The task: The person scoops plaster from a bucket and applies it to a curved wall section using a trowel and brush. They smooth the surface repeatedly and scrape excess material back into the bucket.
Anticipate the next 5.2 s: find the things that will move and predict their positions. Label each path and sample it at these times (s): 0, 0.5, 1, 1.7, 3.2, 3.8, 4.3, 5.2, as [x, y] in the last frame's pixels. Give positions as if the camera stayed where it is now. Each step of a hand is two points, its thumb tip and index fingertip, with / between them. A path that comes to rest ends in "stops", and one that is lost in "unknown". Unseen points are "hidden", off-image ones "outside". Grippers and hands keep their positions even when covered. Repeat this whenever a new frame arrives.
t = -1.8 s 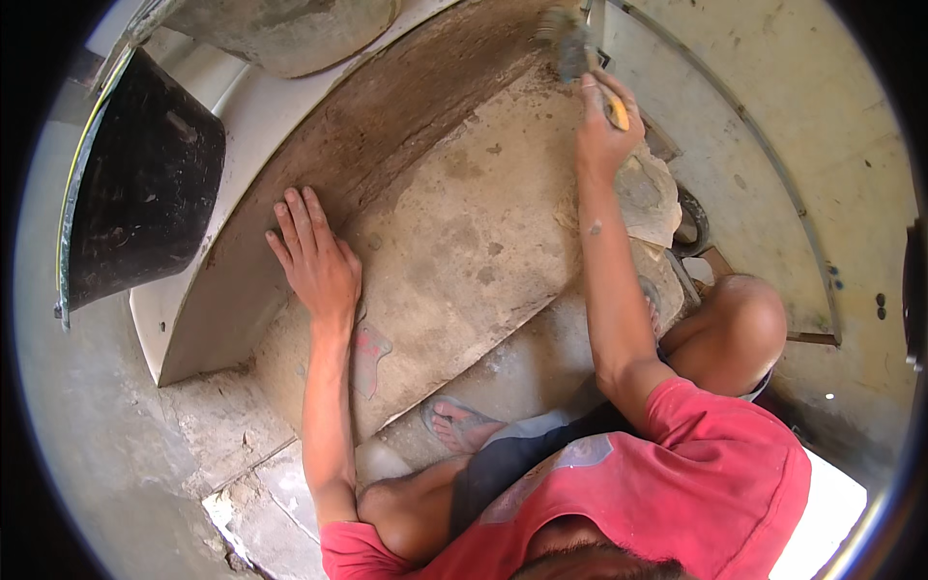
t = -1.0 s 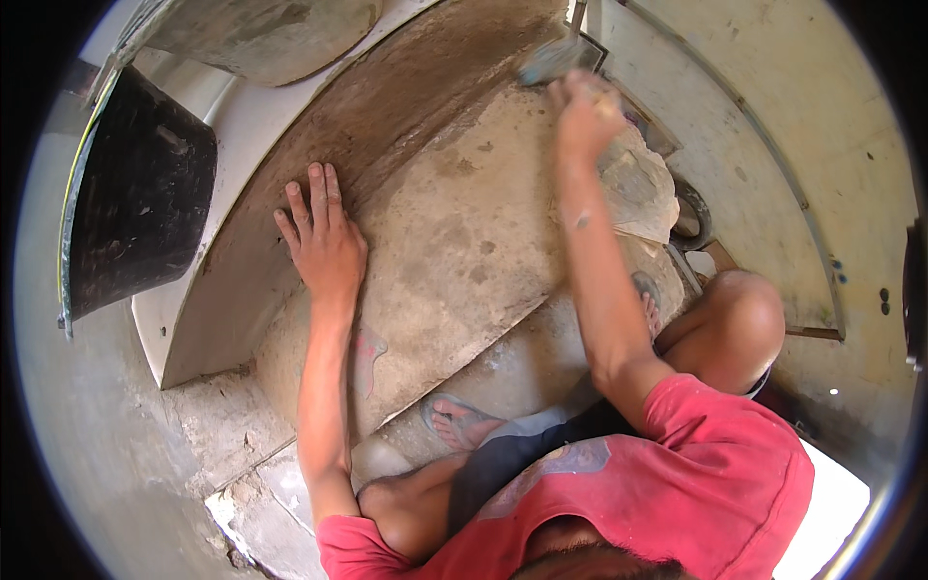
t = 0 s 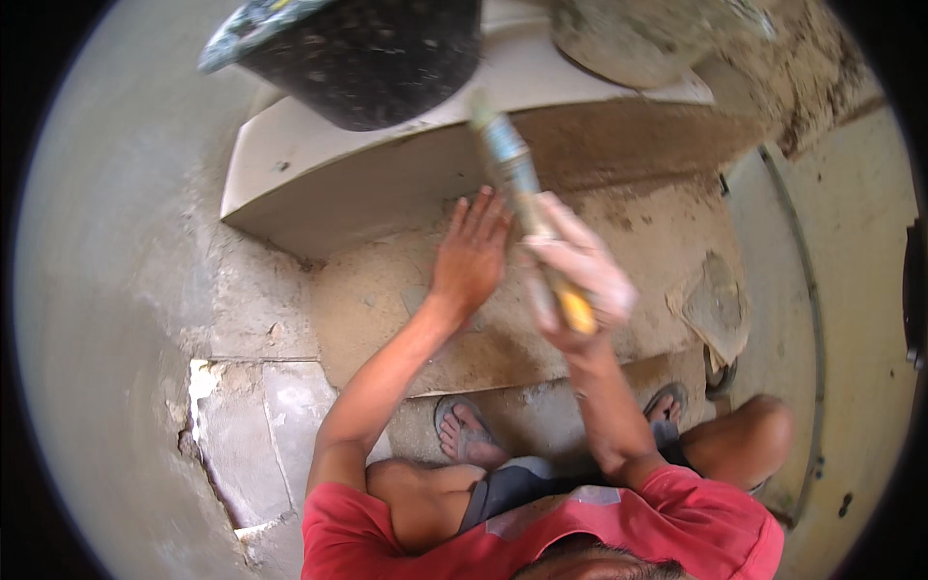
blue paintbrush with yellow-tipped handle: [519, 181] hidden hidden [718, 194] [518, 241] [598, 243] stops
larger red plaster-coated scraper: hidden [441, 264] [441, 264] [441, 264] [441, 264] [433, 266] [583, 251] [799, 145]
smaller red plaster-coated scraper: [435, 317] [435, 317] [435, 317] [435, 317] [435, 317] [435, 317] [419, 299] [524, 162]
left hand: [496, 244]/[509, 203] [548, 257]/[566, 211] [510, 253]/[517, 209] [527, 298]/[532, 263] [417, 299]/[384, 277] [487, 348]/[467, 322] [456, 319]/[476, 303] [486, 162]/[466, 150]
right hand: [531, 252]/[537, 233] outside unknown

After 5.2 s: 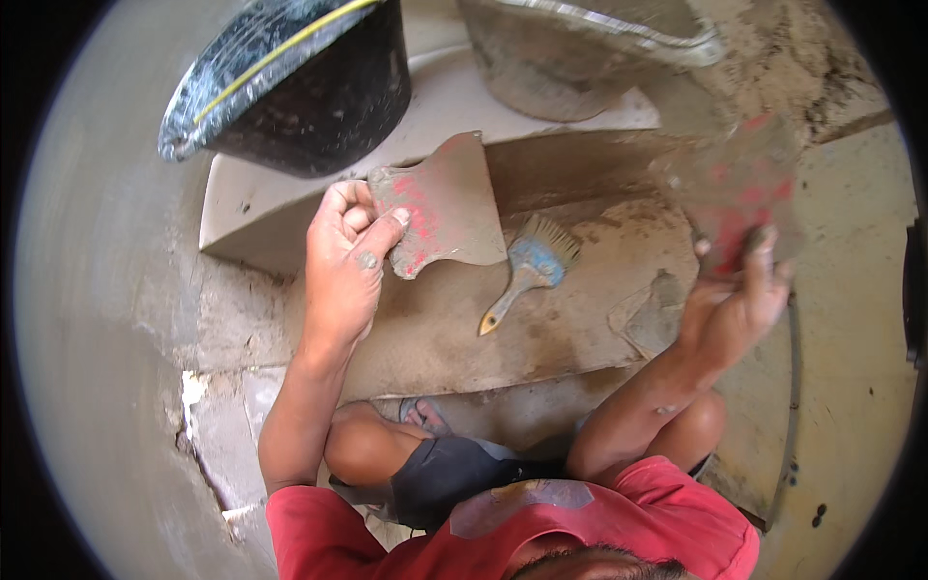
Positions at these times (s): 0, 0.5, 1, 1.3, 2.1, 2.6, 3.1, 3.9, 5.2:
larger red plaster-coated scraper: [737, 188] [778, 112] [802, 41] [829, 83] [730, 255] [700, 249] [676, 245] [614, 291] [795, 333]
smaller red plaster-coated scraper: [441, 207] [480, 202] [451, 315] stops
gray plaster-coated bucket: [573, 51] [573, 51] [573, 51] [615, 56] [677, 272] [668, 298] [666, 292] [646, 290] hidden
left hand: [402, 215]/[385, 203] [427, 202]/[414, 149] [459, 127]/[467, 134] outside [687, 204]/[676, 202] [730, 216]/[716, 204] [711, 217]/[698, 207] [642, 227]/[636, 208] outside

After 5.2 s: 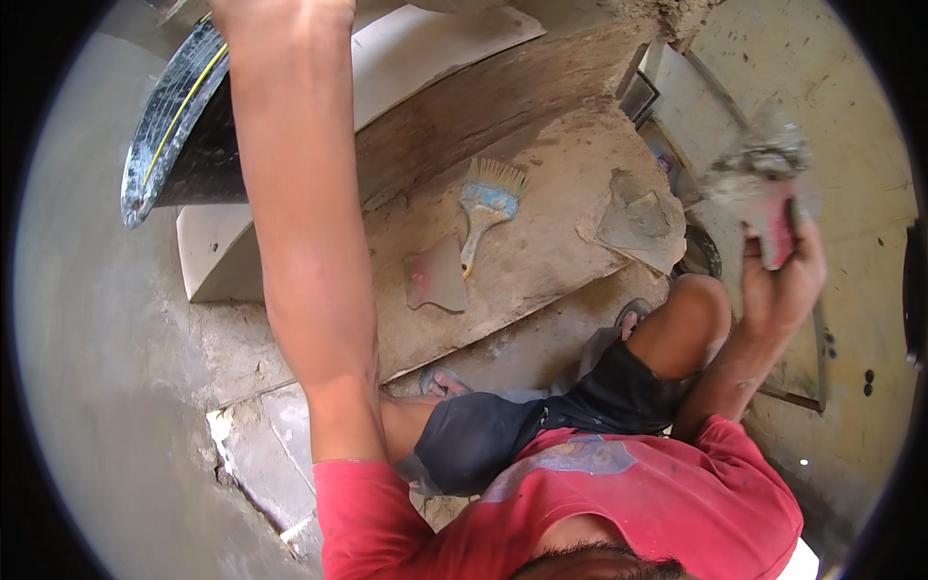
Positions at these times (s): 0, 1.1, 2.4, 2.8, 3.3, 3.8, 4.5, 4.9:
larger red plaster-coated scraper: [764, 181] [624, 207] [469, 191] [442, 170] [346, 173] [316, 183] [323, 124] [342, 126]
gray plaster-coated bucket: hidden [438, 11] outside stops
left hand: outside [323, 11]/[364, 15] [481, 232]/[486, 232] [455, 185]/[470, 192] [382, 220]/[369, 219] [461, 269]/[403, 265] [326, 188]/[267, 213] [328, 200]/[268, 215]
right hand: [796, 210]/[783, 185] [658, 204]/[641, 189] [499, 179]/[484, 178] [495, 162]/[493, 124] [384, 158]/[354, 163] [344, 164]/[320, 168] [340, 123]/[326, 113] [358, 129]/[337, 121]

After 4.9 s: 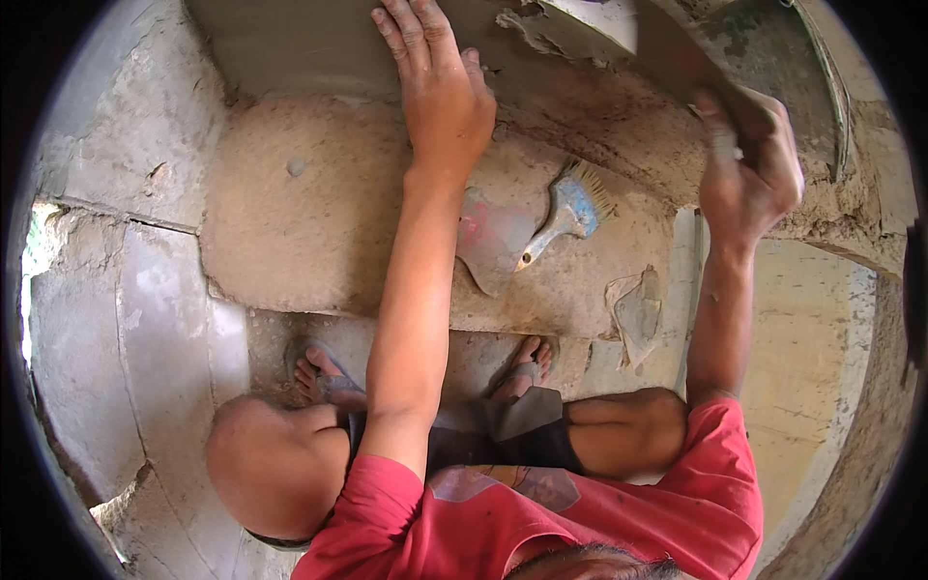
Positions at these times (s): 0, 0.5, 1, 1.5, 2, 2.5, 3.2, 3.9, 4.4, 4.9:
larger red plaster-coated scraper: [687, 65] [671, 53] [501, 81] [646, 83] [530, 32] [645, 51] [634, 76] [471, 54] [585, 102] [718, 143]
left hand: [473, 54]/outside [474, 53]/outside [471, 54]/outside [472, 54]/outside [447, 64]/outside [438, 69]/outside [458, 64]/outside [403, 71]/[372, 4] [429, 24]/outside [425, 25]/outside
right hand: [691, 85]/[696, 61] [693, 68]/[702, 48] [546, 123]/[549, 109] [657, 111]/[672, 111] [597, 58]/[600, 31] [639, 75]/[646, 73] [646, 97]/[659, 96] [476, 89]/[495, 81] [592, 146]/[612, 145] [708, 157]/[717, 167]

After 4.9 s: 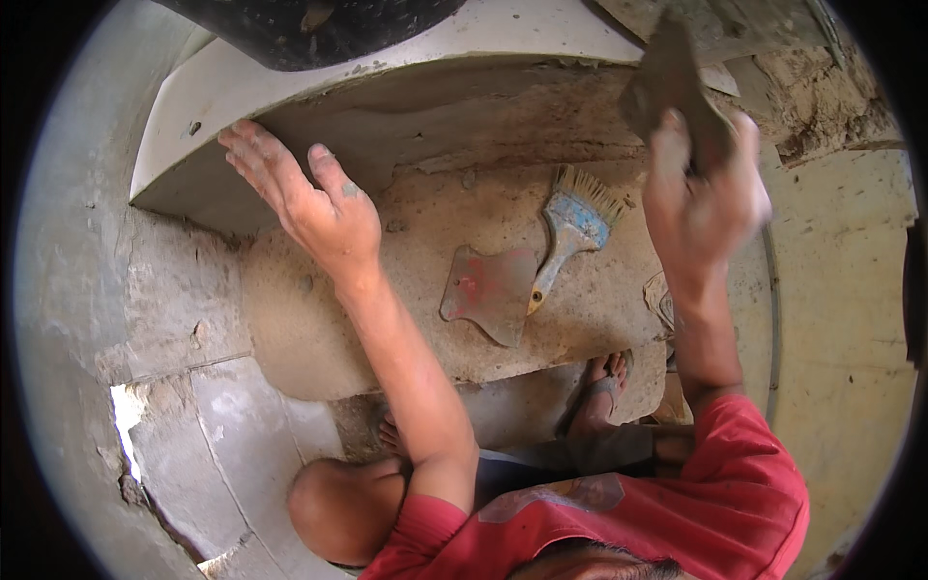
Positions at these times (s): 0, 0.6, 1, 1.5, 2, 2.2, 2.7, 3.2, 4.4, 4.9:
larger red plaster-coated scraper: [673, 94] [681, 100] [542, 213] [447, 105] [607, 118] [560, 154] [420, 155] [444, 183] [572, 103] [660, 24]
left hand: [320, 143]/[246, 119] [323, 151]/[250, 116] [262, 163]/[200, 133] [292, 160]/[218, 132] [301, 165]/[227, 137] [314, 161]/[236, 139] [317, 166]/[238, 136] [322, 164]/[243, 132] [325, 166]/[240, 136] [324, 163]/[236, 136]
right hand: [669, 120]/[685, 126] [676, 109]/[692, 102] [517, 182]/[534, 178] [459, 146]/[478, 156] [609, 147]/[622, 161] [615, 151]/[619, 135] [481, 134]/[475, 125] [506, 178]/[503, 186] [624, 98]/[638, 74] [693, 38]/[704, 25]

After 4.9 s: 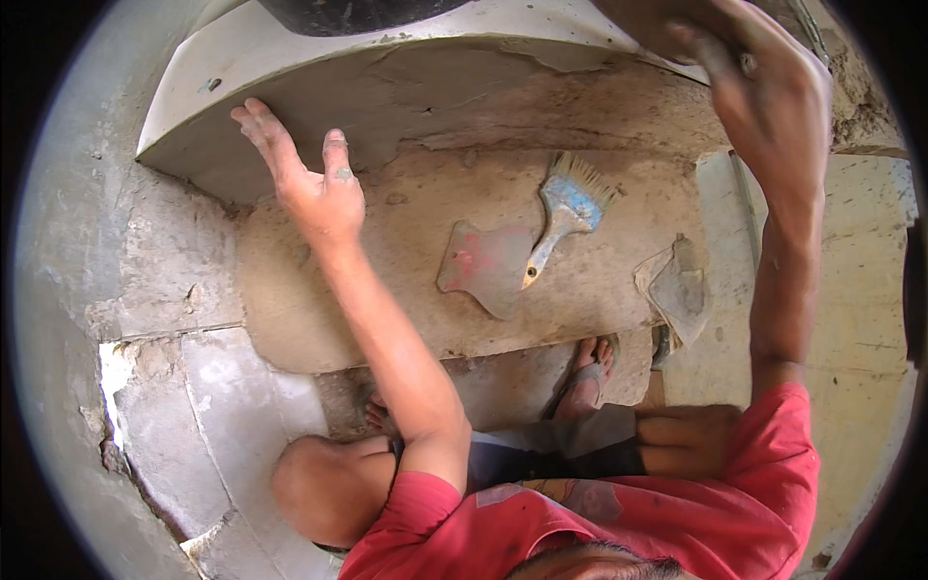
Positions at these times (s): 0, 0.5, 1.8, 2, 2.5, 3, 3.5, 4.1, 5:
larger red plaster-coated scraper: [660, 22] [497, 80] [643, 194] [633, 200] [665, 167] [628, 196] [617, 177] [595, 185] [464, 142]
smaller red plaster-coated scraper: [486, 265] [486, 265] [490, 259] [493, 264] [544, 187] [598, 182] [567, 181] [526, 174] [439, 179]
left hand: [334, 131]/[252, 97] [322, 137]/[247, 104] [482, 278]/[414, 257] [475, 282]/[412, 262] [500, 203]/[490, 190] [536, 183]/[536, 170] [525, 192]/[524, 177] [509, 193]/[503, 181] [459, 194]/[444, 189]
right hand: [688, 35]/[698, 25] [515, 109]/[528, 111] [672, 212]/[681, 202] [662, 215]/[670, 206] [683, 193]/[674, 179] [634, 182]/[623, 182] [640, 212]/[644, 177] [635, 232]/[614, 193] [519, 144]/[507, 136]

